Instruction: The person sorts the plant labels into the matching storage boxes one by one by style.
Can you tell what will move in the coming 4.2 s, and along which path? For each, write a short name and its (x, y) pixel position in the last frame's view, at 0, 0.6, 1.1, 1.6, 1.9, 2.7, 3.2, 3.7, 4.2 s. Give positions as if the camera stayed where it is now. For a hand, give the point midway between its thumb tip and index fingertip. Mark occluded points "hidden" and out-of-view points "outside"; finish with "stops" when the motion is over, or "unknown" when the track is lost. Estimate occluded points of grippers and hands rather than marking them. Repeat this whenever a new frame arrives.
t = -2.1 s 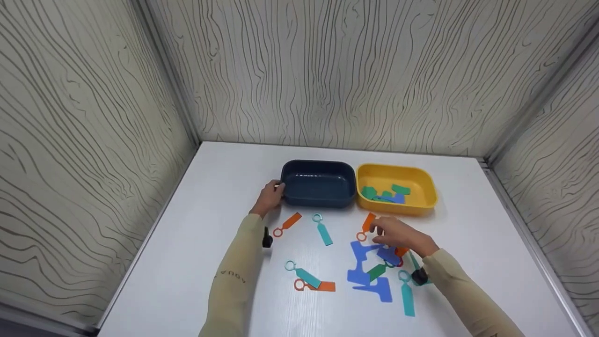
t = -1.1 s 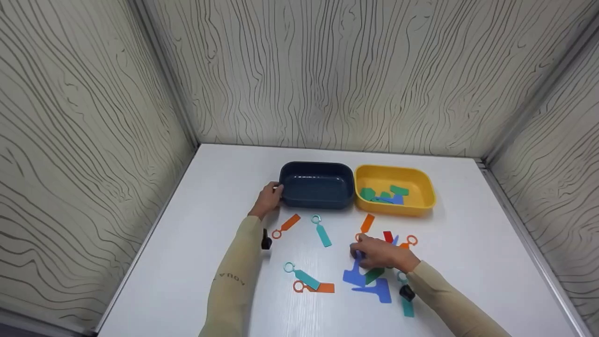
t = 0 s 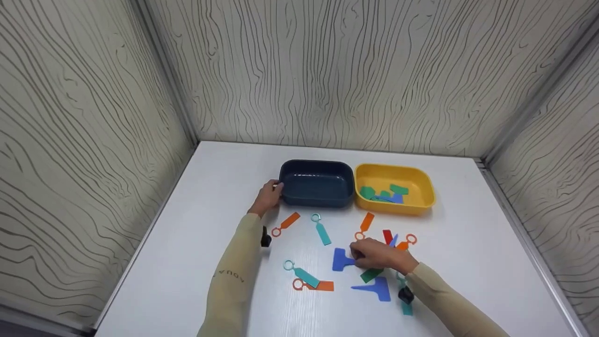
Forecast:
blue T-shaped plant label: (343, 260) (347, 230) (366, 201) (381, 184) (381, 182) (378, 193) stops
right hand: (360, 270) (365, 246) (384, 218) (399, 201) (398, 199) (394, 203) (383, 226) (385, 243) (375, 254)

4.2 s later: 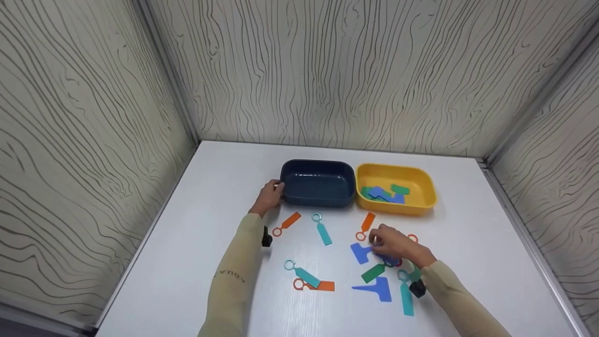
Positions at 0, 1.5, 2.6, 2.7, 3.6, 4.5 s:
blue T-shaped plant label: (361, 252) (360, 246) (385, 199) (387, 198) (403, 180) (389, 188)
right hand: (376, 254) (362, 253) (393, 208) (396, 204) (412, 190) (428, 190)

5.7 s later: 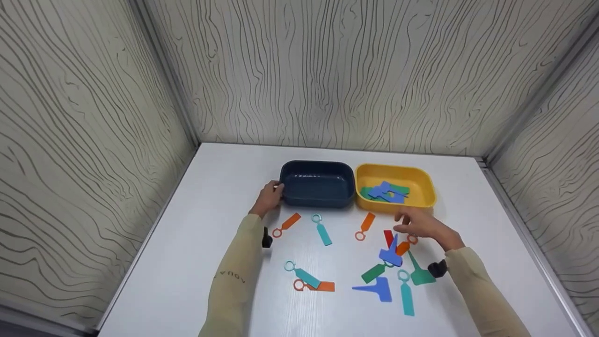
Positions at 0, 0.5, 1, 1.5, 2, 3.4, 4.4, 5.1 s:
blue T-shaped plant label: (391, 256) (391, 256) (389, 256) (388, 256) (386, 255) (387, 250) (399, 204) (407, 192)
right hand: (400, 234) (394, 256) (392, 264) (391, 266) (389, 263) (392, 261) (404, 213) (412, 197)

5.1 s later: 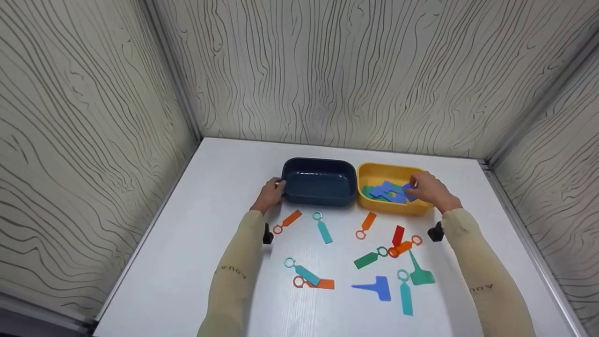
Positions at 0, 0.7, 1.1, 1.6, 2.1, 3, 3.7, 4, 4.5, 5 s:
blue T-shaped plant label: (379, 287) (379, 287) (379, 287) (379, 287) (379, 287) (379, 287) (382, 294) (381, 291) (379, 286) (381, 247)
right hand: (414, 197) (416, 199) (408, 201) (390, 216) (375, 245) (360, 291) (360, 296) (359, 291) (358, 281) (365, 259)

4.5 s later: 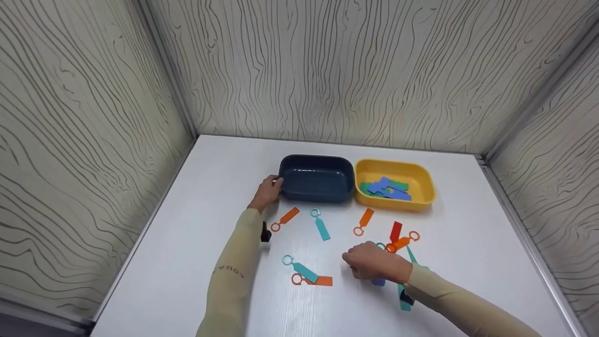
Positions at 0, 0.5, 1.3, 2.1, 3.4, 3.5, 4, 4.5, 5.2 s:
blue T-shaped plant label: (377, 282) (379, 243) (381, 187) (395, 186) stops
green T-shaped plant label: (414, 259) (414, 259) (414, 259) (414, 259) (414, 259) (414, 259) (414, 259) (414, 259) (428, 263)
right hand: (356, 277) (363, 256) (393, 200) (411, 185) (415, 202) (414, 206) (411, 243) (412, 257) (412, 255)

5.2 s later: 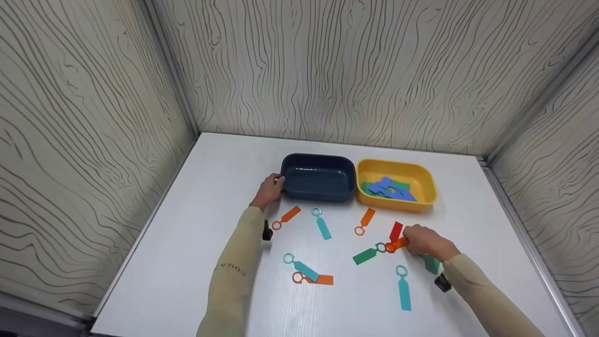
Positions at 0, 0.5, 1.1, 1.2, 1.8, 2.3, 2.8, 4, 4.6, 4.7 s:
green T-shaped plant label: (431, 263) (432, 261) (427, 257) (428, 258) (433, 257) (433, 231) (427, 201) (410, 195) stops
right hand: (413, 255) (421, 258) (433, 260) (433, 260) (439, 267) (439, 244) (432, 214) (424, 192) stops

